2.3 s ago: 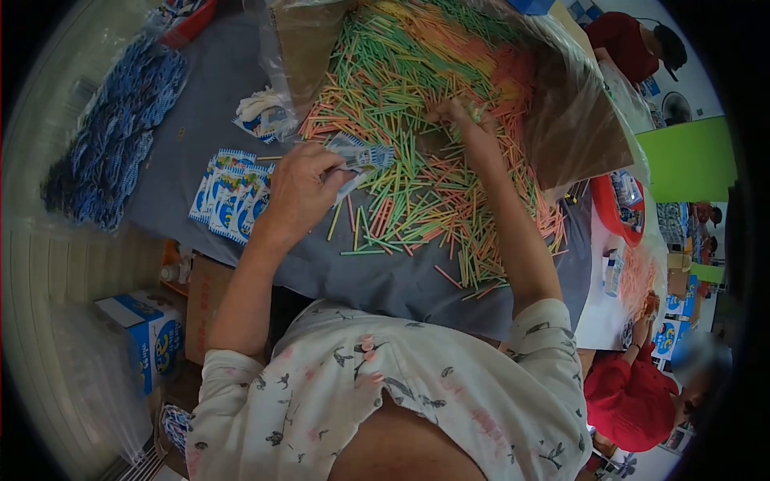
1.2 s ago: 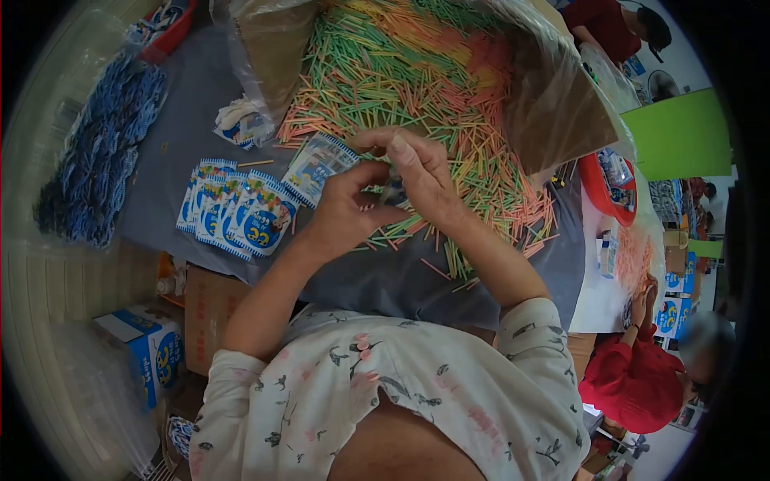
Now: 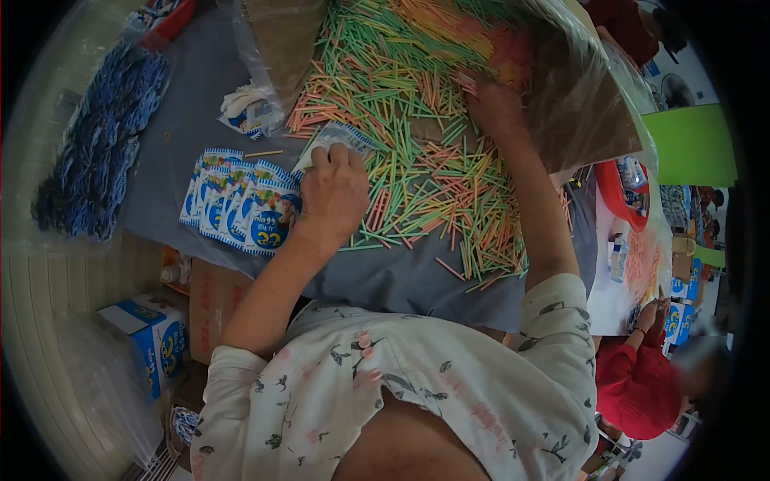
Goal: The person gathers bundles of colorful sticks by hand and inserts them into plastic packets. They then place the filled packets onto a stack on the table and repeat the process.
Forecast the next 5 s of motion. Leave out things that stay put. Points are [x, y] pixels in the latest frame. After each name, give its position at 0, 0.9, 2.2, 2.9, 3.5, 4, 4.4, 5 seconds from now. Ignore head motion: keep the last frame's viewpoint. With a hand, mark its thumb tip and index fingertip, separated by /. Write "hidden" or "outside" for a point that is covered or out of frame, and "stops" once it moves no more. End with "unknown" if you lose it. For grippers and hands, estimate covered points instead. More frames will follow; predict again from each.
blue and white plastic packet: [339, 144] [335, 155] [282, 215] [276, 229] stops
blue and white plastic packet: hidden hidden [327, 159] [335, 145] [343, 151] [337, 148] [343, 154] [344, 150]
bundle of colorful sticks: [467, 83] [479, 100] hidden hidden hidden hidden hidden hidden
bundle of mostly green sticks: hidden hidden hidden hidden [506, 64] [499, 74] [495, 80] [478, 83]
left hand: [349, 174]/[346, 170] [332, 181]/[329, 180] [278, 220]/[276, 202] [340, 176]/[331, 168] [326, 158]/[325, 160] [336, 180]/[335, 167] [328, 170]/[331, 168] [330, 169]/[329, 161]
right hand: [470, 95]/[472, 80] [457, 98]/[449, 88] [416, 104]/[427, 90] [447, 90]/[443, 63] [481, 58]/[472, 71] [464, 117]/[454, 103] [480, 80]/[475, 77] [449, 111]/[449, 101]

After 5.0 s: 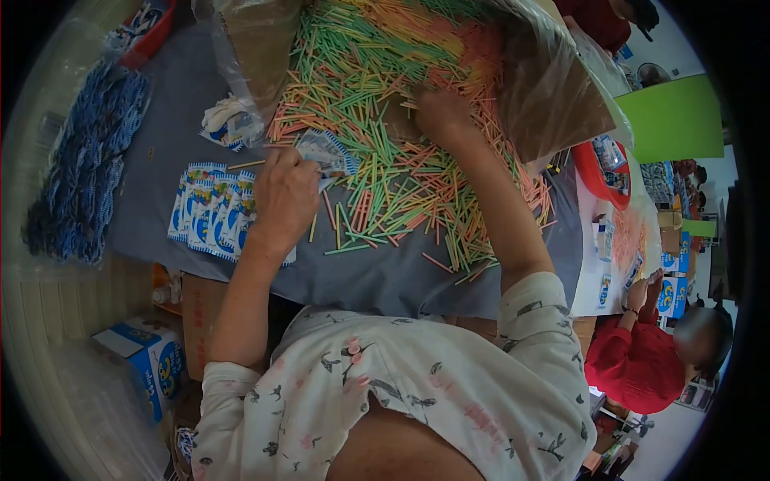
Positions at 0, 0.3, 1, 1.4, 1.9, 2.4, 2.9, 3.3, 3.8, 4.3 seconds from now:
blue and white plastic packet: [325, 155] [322, 154] [322, 153] [372, 143] [375, 150] [375, 144] [361, 171] [357, 139] [373, 157] [366, 175]
bundle of mostly green sticks: [451, 80] [443, 83] [439, 88] [445, 107] [417, 127] [380, 143] [358, 169] hidden hidden hidden
few colorful sticks: hidden hidden hidden hidden hidden hidden hidden [428, 93] [408, 132] [375, 168]
left hand: [312, 174]/[311, 167] [310, 176]/[306, 168] [310, 179]/[305, 175] [354, 164]/[350, 154] [367, 164]/[364, 154] [359, 173]/[356, 158] [334, 182]/[335, 162] [338, 160]/[333, 150] [345, 166]/[348, 156] [348, 191]/[346, 176]
right hand: [424, 110]/[423, 100] [436, 83]/[435, 75] [410, 74]/[396, 77] [460, 66]/[387, 98] [379, 119]/[361, 132] [417, 87]/[401, 77] [412, 95]/[407, 91] [438, 104]/[437, 97] [420, 159]/[415, 149] [396, 183]/[396, 174]

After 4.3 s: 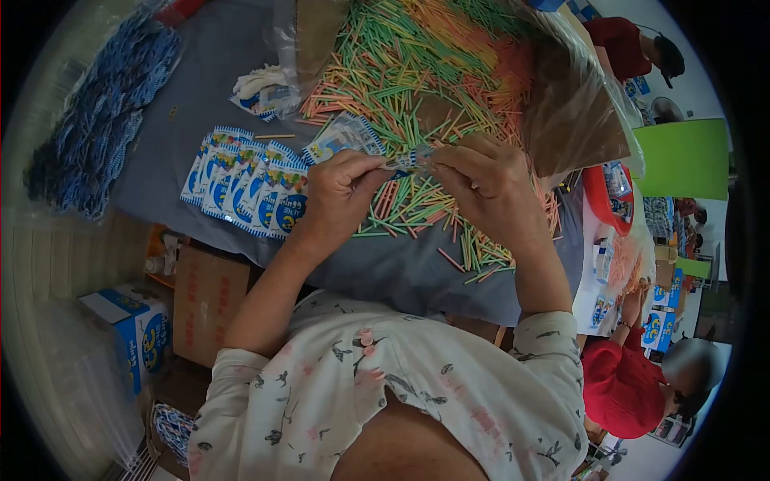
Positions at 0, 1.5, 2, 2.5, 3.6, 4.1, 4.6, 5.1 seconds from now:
blue and white plastic packet: [407, 161] [396, 183] [344, 208] [288, 198] stops
blue and white plastic packet: [340, 139] [340, 139] [340, 139] [340, 139] [359, 134] [360, 136] [365, 136] [417, 127]
bundle of orange and yellow sticks: hidden hidden hidden hidden hidden [503, 101] [520, 116] [477, 112]
left hand: [384, 175]/[385, 160] [376, 196]/[379, 183] [346, 237]/[333, 224] [276, 217]/[269, 191] [356, 156]/[355, 143] [347, 162]/[347, 157] [342, 158]/[341, 157] [403, 150]/[396, 144]
right hand: [441, 172]/[443, 163] [422, 160]/[420, 151] [363, 212]/[351, 186] [441, 162]/[440, 149] [494, 107]/[497, 90] [480, 95]/[489, 87] [523, 93]/[482, 80] [481, 90]/[406, 77]

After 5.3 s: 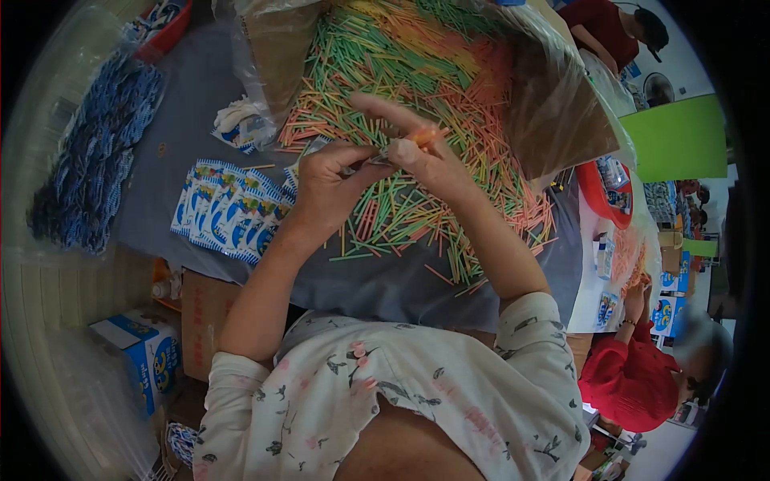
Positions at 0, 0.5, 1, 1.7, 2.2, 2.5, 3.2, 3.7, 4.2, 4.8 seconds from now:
blue and white plastic packet: [379, 158] [345, 228] [308, 240] [308, 240] [308, 240] [308, 240] [308, 240] [308, 240] hidden hidden
blue and white plastic packet: [301, 165] [301, 165] [328, 159] [332, 160] [336, 157] [356, 147] [392, 167] [392, 186] hidden hidden
blue and white plastic packet: hidden hidden hidden hidden hidden hidden [337, 176] [337, 176] [337, 176] [350, 148]
bundle of orange and yellow sticks: [422, 137] [344, 235] hidden hidden hidden hidden hidden hidden hidden hidden
bundle of colorful sticks: hidden hidden hidden [477, 98] [472, 106] [495, 109] [438, 152] hidden hidden hidden
left hand: [385, 169]/[381, 160] [335, 247]/[338, 226] [332, 185]/[331, 159] [324, 176]/[321, 175] [322, 175]/[318, 168] [343, 170]/[337, 165] [402, 175]/[404, 162] [399, 192]/[400, 184] [323, 202]/[316, 179] [327, 180]/[327, 169]
right hand: [402, 134]/[354, 109] [424, 165]/[416, 130] [441, 119]/[447, 102] [459, 94]/[467, 83] [444, 101]/[436, 100] [483, 84]/[447, 99] [400, 155]/[376, 147] [420, 174]/[382, 156] [483, 121]/[466, 93] [480, 110]/[477, 99]

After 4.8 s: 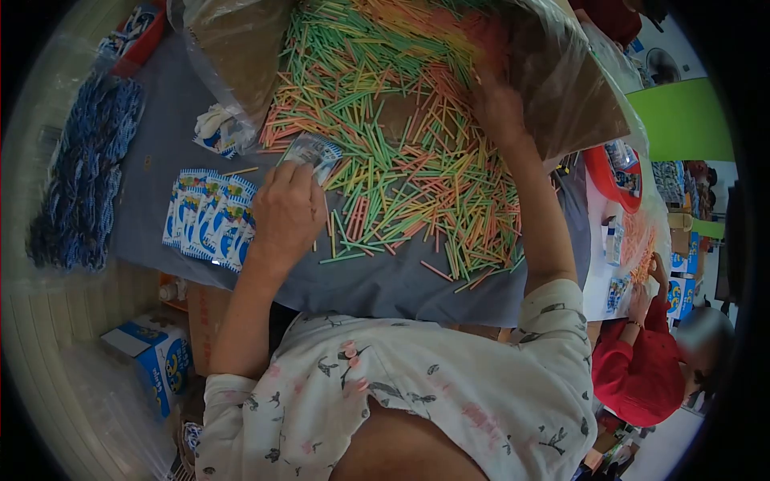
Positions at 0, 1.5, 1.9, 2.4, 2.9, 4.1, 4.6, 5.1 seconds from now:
blue and white plastic packet: [312, 159] [315, 176] [323, 170] [324, 163] [321, 163] [409, 164] [398, 172] [379, 197]
bundle of pink and orange sticks: hidden [501, 80] [444, 107] [453, 105] [448, 111] [493, 139] [481, 139] [476, 140]
left hand: [308, 182]/[308, 170] [296, 166]/[295, 168] [310, 172]/[302, 177] [312, 174]/[307, 179] [304, 174]/[303, 171] [379, 176]/[374, 165] [385, 186]/[373, 177] [354, 211]/[351, 210]
right hand: [475, 91]/[471, 80] [473, 71]/[468, 76] [427, 102]/[427, 94] [427, 100]/[425, 106] [420, 112]/[418, 113] [495, 104]/[408, 93] [481, 107]/[404, 106] [466, 111]/[403, 120]

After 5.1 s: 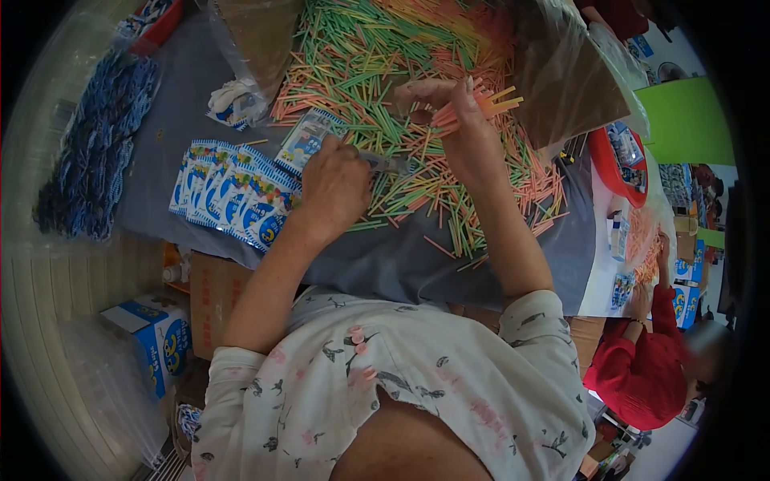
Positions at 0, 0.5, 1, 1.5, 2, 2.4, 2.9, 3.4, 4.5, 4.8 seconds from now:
blue and white plastic packet: [383, 164] [393, 144] [383, 174] [268, 213] [231, 225] stops
bundle of pink and orange sticks: [475, 107] [455, 120] hidden hidden hidden hidden hidden hidden hidden hidden
bundle of yellow sticks: hidden hidden hidden hidden hidden hidden hidden hidden [483, 69] [456, 91]
left hand: [358, 181]/[356, 180] [389, 162]/[382, 154] [405, 189]/[407, 160] [266, 224]/[257, 205] [236, 106]/[237, 102] [228, 104]/[220, 96] [325, 163]/[315, 141] [325, 160]/[311, 149] [316, 165]/[315, 157] [309, 160]/[307, 151]
right hand: [465, 79]/[406, 89] [442, 101]/[375, 108] [390, 135]/[364, 140] [291, 246]/[283, 230] [246, 235]/[239, 223] [432, 75]/[421, 58] [491, 50]/[495, 36] [485, 55]/[487, 44] [456, 56]/[448, 65] [431, 83]/[434, 85]

